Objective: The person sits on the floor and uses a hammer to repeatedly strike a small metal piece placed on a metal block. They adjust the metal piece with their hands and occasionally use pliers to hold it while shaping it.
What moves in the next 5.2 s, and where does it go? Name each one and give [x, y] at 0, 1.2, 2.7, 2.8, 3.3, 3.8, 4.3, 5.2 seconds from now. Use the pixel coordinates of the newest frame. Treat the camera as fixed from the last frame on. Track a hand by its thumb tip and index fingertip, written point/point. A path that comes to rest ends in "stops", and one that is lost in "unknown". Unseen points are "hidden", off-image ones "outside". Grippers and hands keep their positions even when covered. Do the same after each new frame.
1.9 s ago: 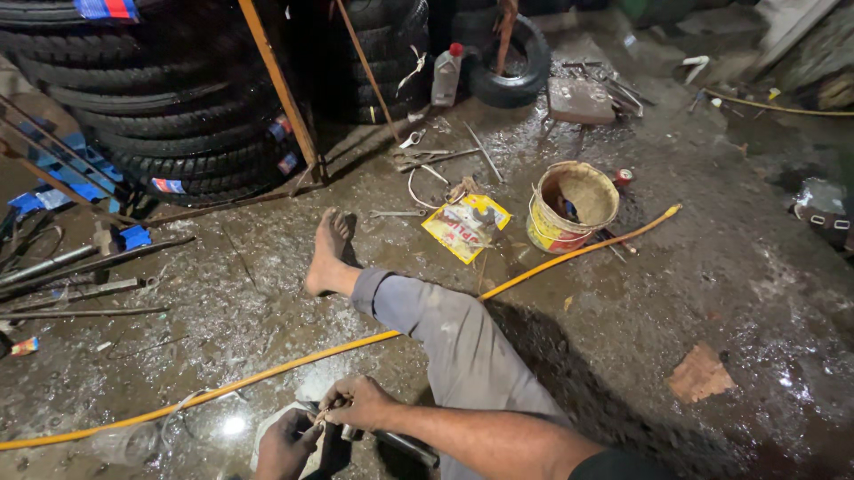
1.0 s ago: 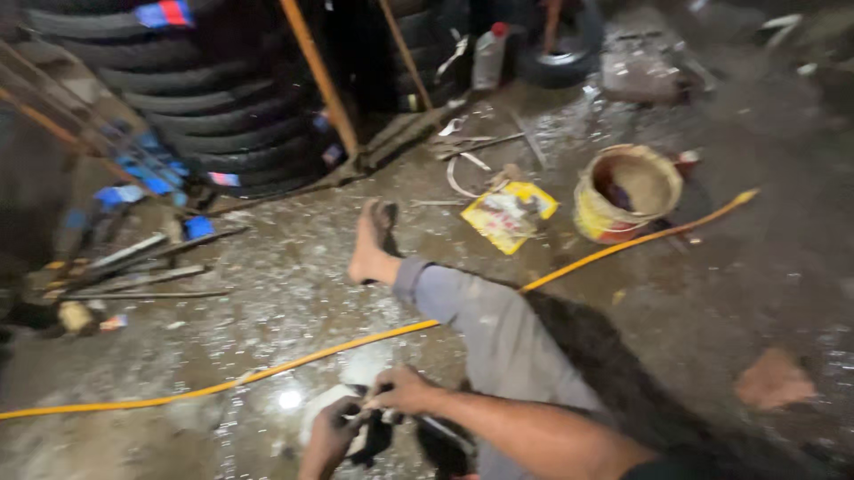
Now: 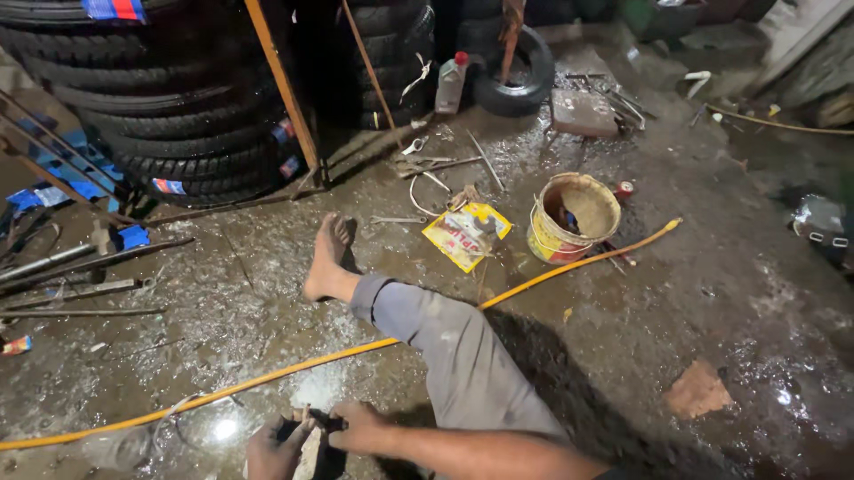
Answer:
small thin metal piece: [306, 419] [325, 427] hidden [321, 396] [321, 409] [295, 402] [270, 390] [305, 414]
left hand: [312, 423]/[306, 418] [315, 427]/[321, 425] [266, 413]/[243, 404] [253, 407]/[238, 402] [240, 406]/[226, 405] [232, 412]/[225, 409] [268, 400]/[268, 388] [305, 416]/[303, 409]
right hand: [332, 439]/[333, 427] [329, 434]/[329, 424] [339, 402]/[341, 395] [332, 401]/[332, 394] [333, 407]/[333, 402] [314, 405]/[317, 401] [288, 393]/[287, 386] [319, 418]/[317, 412]

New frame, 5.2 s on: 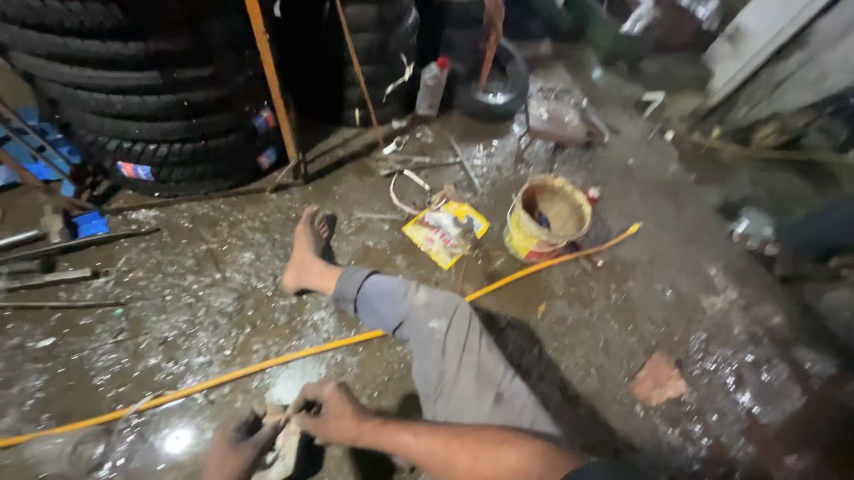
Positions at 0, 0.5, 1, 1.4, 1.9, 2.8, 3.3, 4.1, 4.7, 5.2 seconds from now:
small thin metal piece: [284, 417] [317, 409] [306, 418] [305, 421] [304, 423] [304, 428] [303, 426] stops
left hand: [283, 420]/[281, 413] [308, 422]/[310, 414] [302, 429]/[305, 422] [297, 433]/[294, 424] [296, 437]/[292, 426] [296, 441]/[293, 429] [297, 440]/[292, 428] [295, 437]/[292, 426] [292, 435]/[288, 427] [285, 436]/[283, 427]
right hand: [300, 420]/[298, 415] [322, 414]/[323, 403] [319, 419]/[323, 412] [317, 421]/[323, 413] [314, 424]/[321, 414] [311, 429]/[319, 420] [312, 424]/[317, 416] [307, 425]/[319, 418] [309, 421]/[313, 409] [318, 447]/[319, 431]

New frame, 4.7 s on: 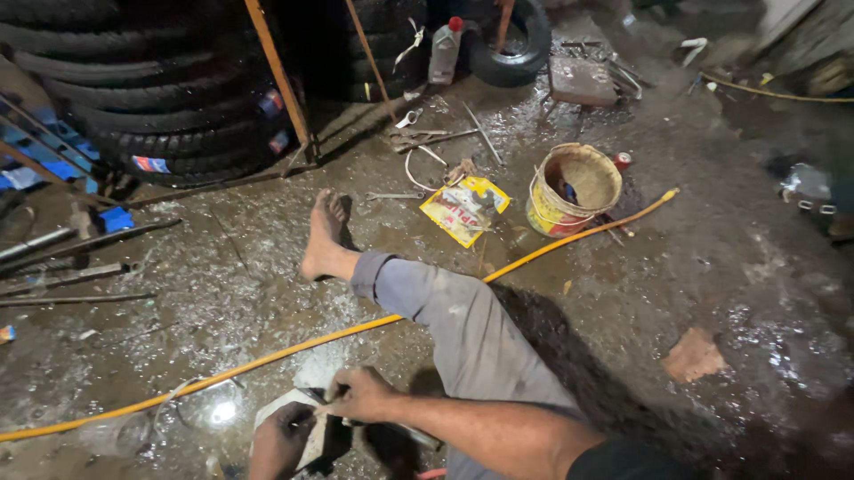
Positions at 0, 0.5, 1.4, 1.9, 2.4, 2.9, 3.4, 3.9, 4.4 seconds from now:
small thin metal piece: [320, 409] [319, 410] [307, 415] [301, 418] [302, 419] [304, 420] [287, 409] hidden hidden
left hand: [312, 420]/[309, 412] [306, 421]/[304, 412] [286, 396]/[280, 382] [310, 419]/[305, 406] [305, 391]/[302, 379] [315, 421]/[313, 410] [300, 403]/[292, 399] [247, 396]/[254, 399] [295, 394]/[285, 387]
right hand: [327, 408]/[331, 396] [335, 435]/[336, 419] [372, 345]/[364, 320] [358, 394]/[358, 369] [351, 365]/[349, 344] [360, 394]/[362, 379] [342, 385]/[341, 333] [318, 353]/[321, 338] [370, 437]/[368, 414]

